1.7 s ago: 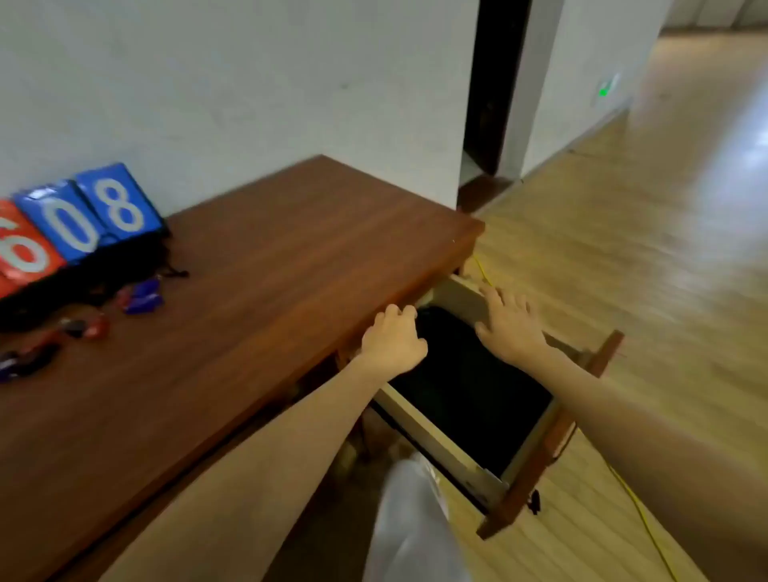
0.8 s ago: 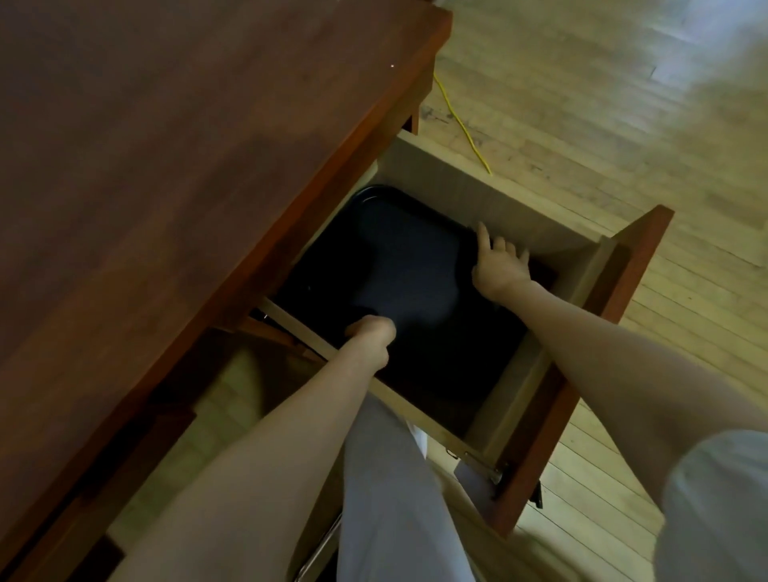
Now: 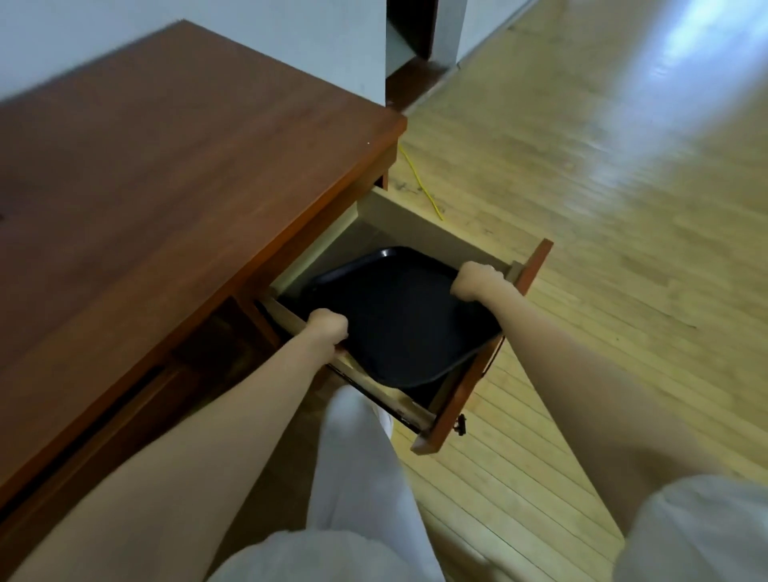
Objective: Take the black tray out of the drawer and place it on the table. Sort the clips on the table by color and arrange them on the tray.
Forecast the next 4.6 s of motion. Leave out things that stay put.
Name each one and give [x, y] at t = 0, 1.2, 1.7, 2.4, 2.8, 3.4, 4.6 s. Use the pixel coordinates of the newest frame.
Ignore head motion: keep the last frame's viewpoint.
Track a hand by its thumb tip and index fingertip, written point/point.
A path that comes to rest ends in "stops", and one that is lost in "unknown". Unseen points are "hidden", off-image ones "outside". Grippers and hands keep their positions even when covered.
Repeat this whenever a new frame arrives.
black tray: [398, 312] [133, 334] outside outside outside outside outside
left hand: [341, 331]/[349, 326] [18, 391]/outside outside outside outside outside outside
right hand: [460, 292]/[465, 292] [283, 301]/[275, 250] [77, 368]/[72, 347] outside outside outside outside

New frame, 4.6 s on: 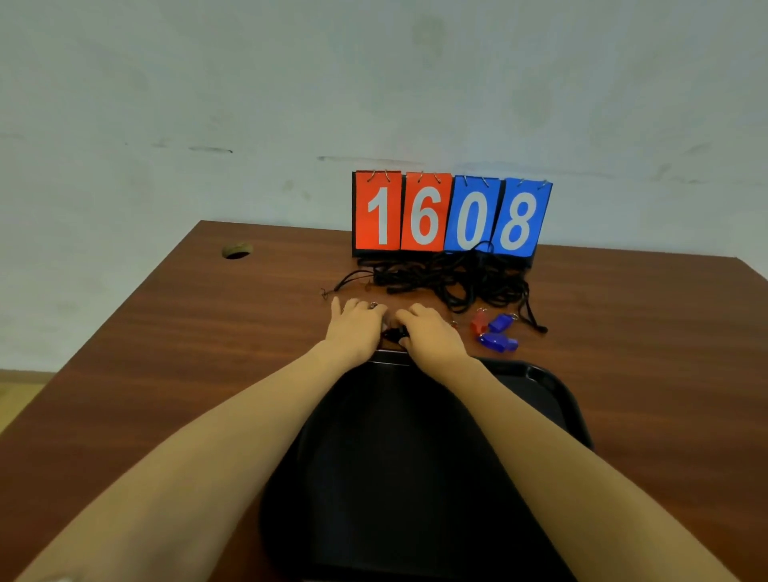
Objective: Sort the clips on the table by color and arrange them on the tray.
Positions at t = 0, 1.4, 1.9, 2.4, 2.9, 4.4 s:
black whistle: hidden [341, 404] [337, 399] [335, 382] [334, 379] hidden
black whistle: [394, 335] [422, 399] [416, 410] [394, 385] [357, 385] hidden
left hand: [377, 322]/[384, 311] [341, 406]/[345, 386] [336, 402]/[345, 369] [328, 382]/[339, 355] [323, 386]/[334, 357] [381, 336]/[390, 313]
right hand: [405, 334]/[397, 317] [414, 401]/[424, 375] [399, 411]/[399, 385] [393, 390]/[393, 357] [355, 392]/[362, 359] [445, 330]/[447, 301]

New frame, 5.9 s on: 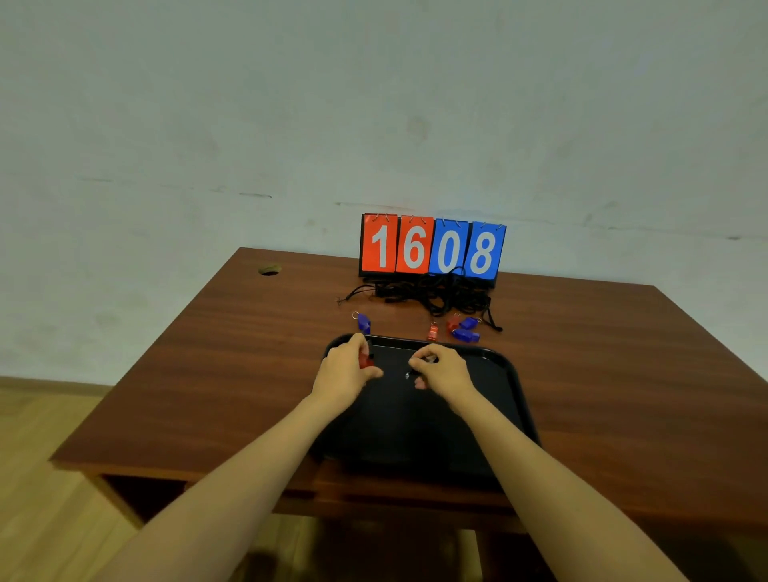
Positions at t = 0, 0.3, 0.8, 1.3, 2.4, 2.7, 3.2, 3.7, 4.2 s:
black whistle: [416, 370] [423, 365] [402, 359] [389, 356] [383, 355] stops
red whistle: [364, 359] [355, 360] [348, 363] [346, 360] [399, 360] [424, 378] [420, 368] [423, 360] [400, 353]
left hand: [383, 372]/[372, 358] [352, 360]/[354, 343] [352, 368]/[354, 350] [348, 361]/[346, 342] [410, 368]/[399, 341] [434, 392]/[421, 358] [387, 362]/[395, 341] [383, 359]/[387, 338] [383, 355]/[385, 344]
right hand: [414, 359]/[413, 355] [429, 367]/[420, 350] [394, 361]/[399, 351] [384, 365]/[387, 346] [422, 353]/[422, 338] [437, 368]/[431, 358] [415, 377]/[409, 349] [416, 358]/[421, 347] [392, 359]/[396, 340]

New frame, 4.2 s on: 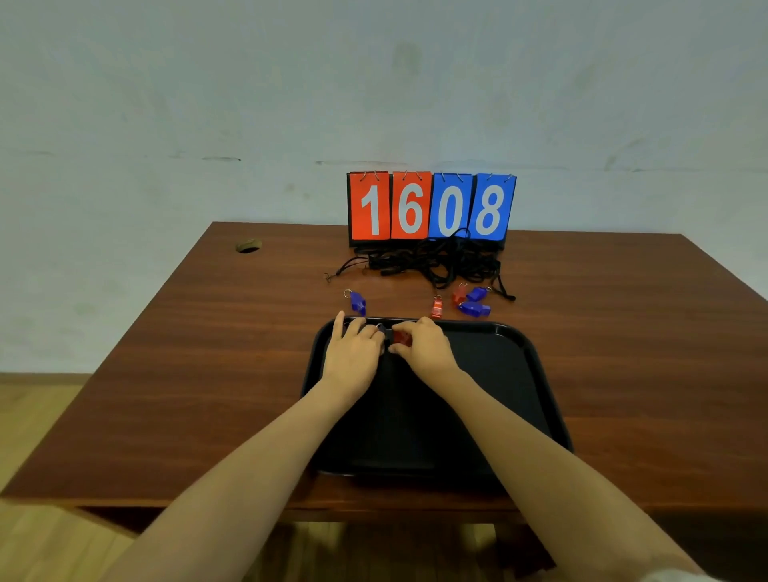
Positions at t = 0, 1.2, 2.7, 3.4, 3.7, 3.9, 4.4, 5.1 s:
red whistle: [437, 308] [445, 301] [430, 353] [428, 344] stops
red whistle: [460, 294] hidden [467, 347] [451, 339] stops
left hand: [381, 341]/[383, 328] [443, 305]/[436, 294] [430, 357]/[434, 335] [427, 344]/[430, 330] [427, 345]/[431, 328] [427, 344]/[430, 326] [426, 345]/[427, 329] [426, 346]/[430, 323]
right hand: [392, 345]/[395, 321] [450, 302]/[451, 283] [471, 353]/[466, 341] [452, 349]/[447, 331] [457, 350]/[449, 330] [464, 354]/[451, 328] [445, 350]/[442, 324] [443, 351]/[442, 327]

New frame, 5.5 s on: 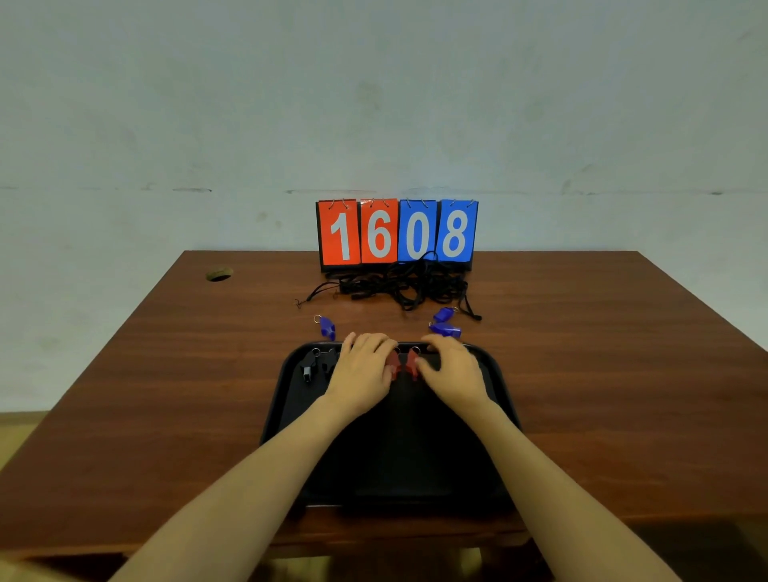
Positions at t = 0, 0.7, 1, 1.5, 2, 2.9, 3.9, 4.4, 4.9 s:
blue whistle: [326, 328] [335, 312] [353, 308] [450, 382] [445, 394] [438, 366] hidden hidden hidden
blue whistle: [445, 330] [437, 328] [434, 318] [483, 349] [475, 372] [457, 364] [450, 363] [451, 361] [453, 369]
blue whistle: [444, 314] [444, 314] [444, 314] [444, 314] [444, 314] [444, 314] [444, 314] [445, 322] [479, 328]
left hand: [388, 361]/[395, 337] [334, 329]/[339, 313] [346, 317]/[351, 305] [455, 394]/[450, 372] [440, 430]/[437, 401] [439, 366]/[433, 354] [438, 370]/[437, 351] [442, 390]/[444, 377] [443, 388]/[442, 374]
right hand: [416, 357]/[422, 335] [446, 332]/[440, 321] [435, 324]/[435, 310] [475, 345]/[477, 335] [466, 374]/[465, 356] [455, 374]/[456, 346] [470, 329]/[463, 319] [453, 324]/[442, 318] [474, 325]/[472, 320]

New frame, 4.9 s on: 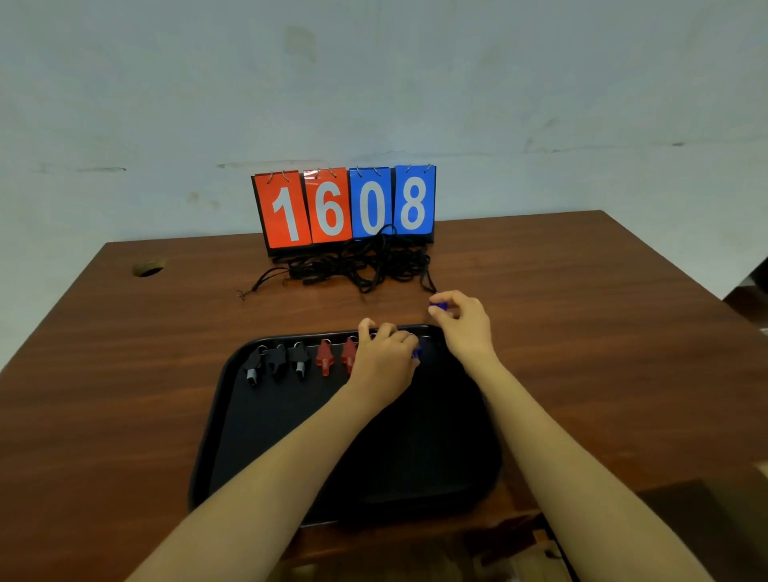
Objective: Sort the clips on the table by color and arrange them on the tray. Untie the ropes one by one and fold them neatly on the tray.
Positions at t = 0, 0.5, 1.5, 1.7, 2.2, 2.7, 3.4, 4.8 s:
blue whistle: [440, 307] [442, 347] stops
black rope: [377, 258] [377, 258] [377, 258] [377, 258] [374, 251] [377, 186] [380, 126] [302, 196]
left hand: [406, 376]/[404, 361] [415, 354]/[411, 342] [401, 314]/[396, 296] [362, 284]/[358, 269] [360, 283]/[357, 271] [366, 197]/[364, 205] [371, 169]/[376, 182] [241, 163]/[254, 161]
right hand: [435, 305]/[432, 300] [438, 353]/[432, 334] [434, 313]/[435, 291] [404, 278]/[404, 254] [380, 253]/[381, 252] [388, 135]/[382, 136] [443, 59]/[436, 61] [383, 215]/[387, 224]

